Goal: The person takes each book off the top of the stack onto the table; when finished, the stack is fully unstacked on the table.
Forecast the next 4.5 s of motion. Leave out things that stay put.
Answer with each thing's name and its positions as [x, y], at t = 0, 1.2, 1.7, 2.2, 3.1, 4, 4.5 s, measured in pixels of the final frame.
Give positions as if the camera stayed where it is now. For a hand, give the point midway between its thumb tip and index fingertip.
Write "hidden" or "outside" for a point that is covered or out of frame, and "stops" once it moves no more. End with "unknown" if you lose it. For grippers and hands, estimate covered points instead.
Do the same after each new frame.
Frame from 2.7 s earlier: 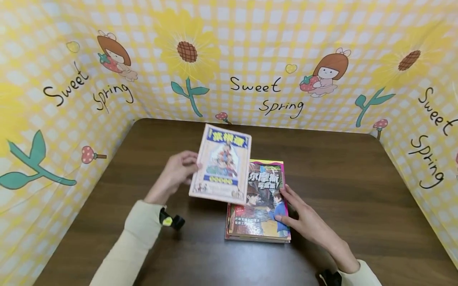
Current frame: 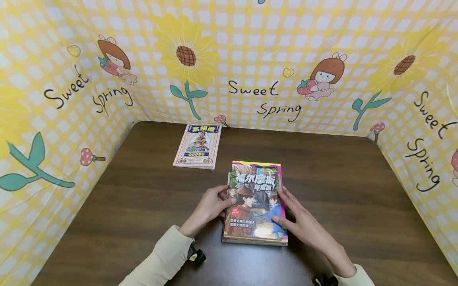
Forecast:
Sherlock Holmes book with green cover: [255, 201] [230, 135] [235, 140] [238, 147] stops
left hand: [225, 192] [205, 129] [214, 136] [217, 145] [225, 148] [231, 217] [230, 218]

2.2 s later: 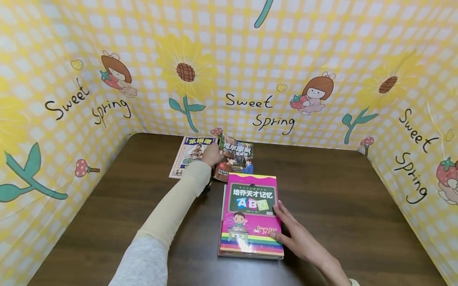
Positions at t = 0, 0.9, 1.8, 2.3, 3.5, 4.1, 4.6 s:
magenta ABC book: [251, 214] [251, 214] [251, 211] [254, 210] [288, 153] [282, 159] [280, 163]
left hand: [213, 155] [221, 159] [227, 227] [226, 229] [225, 232] stops
right hand: [262, 218] [262, 217] [261, 214] [265, 213] [300, 151] [292, 156] [287, 163]

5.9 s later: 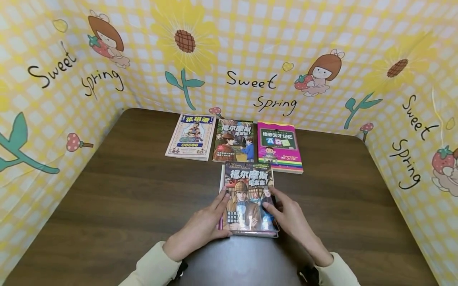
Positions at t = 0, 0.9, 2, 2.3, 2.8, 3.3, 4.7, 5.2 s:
Sherlock Holmes book with brown cover: [249, 197] [252, 198] [321, 148] [324, 151] [318, 153] stops
right hand: [258, 194] [264, 197] [331, 145] [332, 147] [326, 154] [326, 155] [260, 201] [257, 203]

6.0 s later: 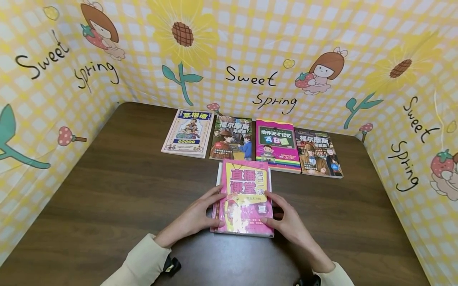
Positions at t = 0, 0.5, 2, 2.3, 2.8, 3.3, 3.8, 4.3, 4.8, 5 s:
glossy pink and yellow book: [245, 196] [244, 199] [307, 200] [306, 206] stops
right hand: [254, 204] [254, 206] [318, 199] [317, 205] [311, 207] [311, 207] [312, 205] [275, 194] [256, 203] [256, 204]

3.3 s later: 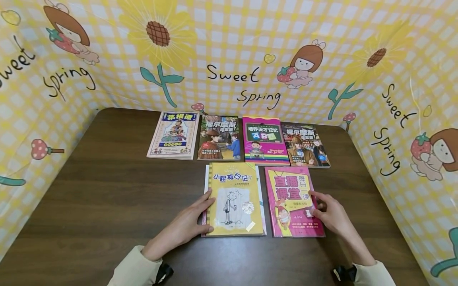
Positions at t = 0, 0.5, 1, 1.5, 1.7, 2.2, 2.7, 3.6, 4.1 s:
yellow Wimpy Kid book: [234, 198] [234, 198] [234, 198] [234, 198] [234, 198] [234, 199] [235, 198] [233, 198] [198, 197]
right hand: [301, 200] [302, 198] [265, 191] [248, 201] [248, 202] [247, 203] stops

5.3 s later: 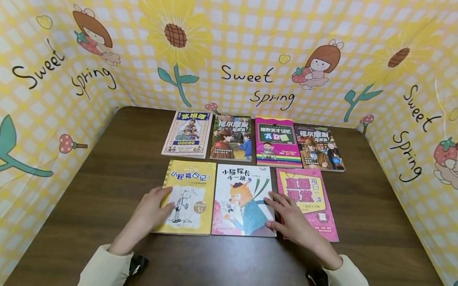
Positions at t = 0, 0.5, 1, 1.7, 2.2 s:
left hand: [166, 195] [170, 199] [171, 199] [186, 212] [200, 223]

